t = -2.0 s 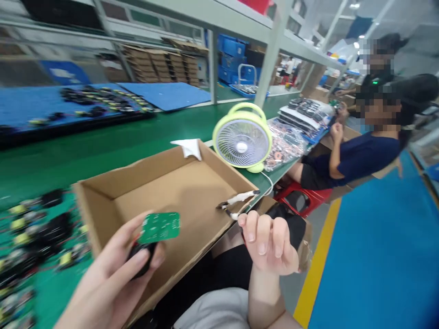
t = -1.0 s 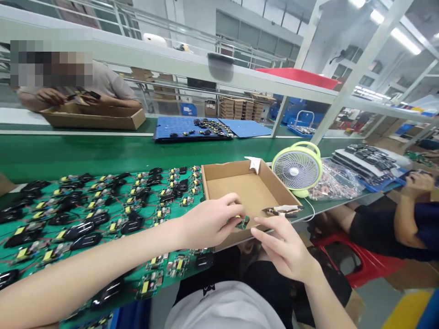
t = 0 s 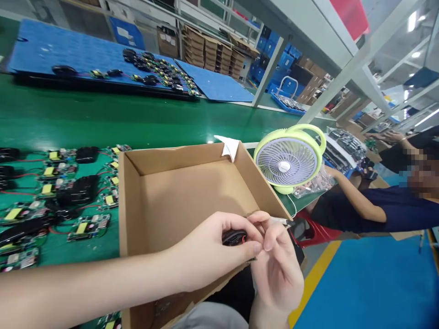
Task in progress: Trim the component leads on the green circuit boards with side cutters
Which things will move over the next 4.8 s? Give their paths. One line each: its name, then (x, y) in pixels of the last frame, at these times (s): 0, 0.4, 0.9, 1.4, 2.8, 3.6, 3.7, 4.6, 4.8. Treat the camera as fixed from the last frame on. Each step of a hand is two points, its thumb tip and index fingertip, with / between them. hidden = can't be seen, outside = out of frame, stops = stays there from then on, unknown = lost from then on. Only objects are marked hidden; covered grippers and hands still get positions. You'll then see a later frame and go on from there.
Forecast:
green circuit board with coiled black cable: (236, 239) (233, 240) (230, 237) (229, 240) (228, 243) stops
left hand: (264, 247)/(263, 253) (263, 247)/(259, 254) (255, 247)/(253, 253) (255, 249)/(255, 257) (251, 259)/(245, 259) (246, 268)/(241, 260) (244, 268)/(240, 261) (248, 267)/(245, 267) (248, 268)/(245, 266)
right hand: (273, 240)/(270, 252) (266, 242)/(263, 252) (266, 239)/(260, 250) (264, 246)/(258, 259) (262, 252)/(256, 259) (260, 258)/(251, 264) (260, 255)/(250, 264) (265, 257)/(258, 267) (263, 257)/(258, 269)

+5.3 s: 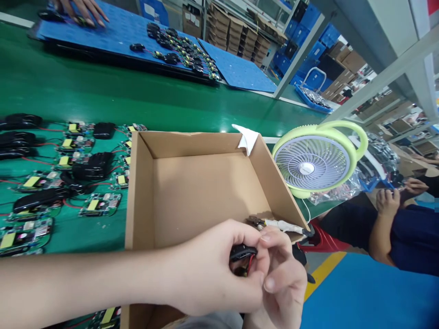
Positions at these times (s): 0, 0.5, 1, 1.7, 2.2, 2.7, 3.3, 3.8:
green circuit board with coiled black cable: (243, 258) (242, 257) (242, 257) (242, 256) (242, 249) (233, 220) (210, 208) (228, 243)
side cutters with taped handles: (274, 225) (274, 225) (274, 225) (274, 225) (274, 225) (274, 225) (274, 225) (272, 243)
left hand: (256, 294)/(257, 284) (266, 285)/(263, 287) (257, 289)/(258, 286) (270, 283)/(264, 289) (266, 274)/(259, 275) (252, 233)/(248, 224) (190, 210)/(195, 216) (245, 237)/(215, 229)
right hand: (275, 281)/(269, 295) (284, 279)/(278, 295) (279, 279)/(270, 294) (281, 280)/(272, 294) (289, 297)/(267, 306) (290, 290)/(302, 259) (274, 290)/(265, 225) (273, 285)/(265, 217)

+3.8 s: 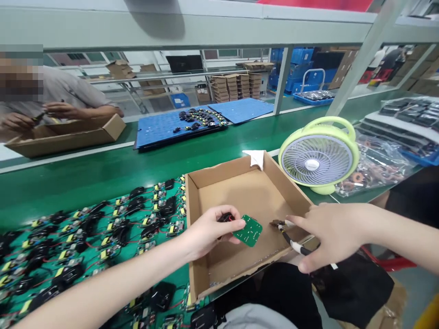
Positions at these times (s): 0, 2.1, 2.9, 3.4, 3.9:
green circuit board with coiled black cable: (246, 229) (238, 205) (238, 205) (232, 201) (225, 197)
side cutters with taped handles: (291, 233) hidden (271, 218) (277, 230) (263, 199)
left hand: (253, 221)/(238, 224) (240, 201)/(236, 206) (243, 200)/(241, 205) (237, 193)/(236, 202) (231, 188)/(230, 197)

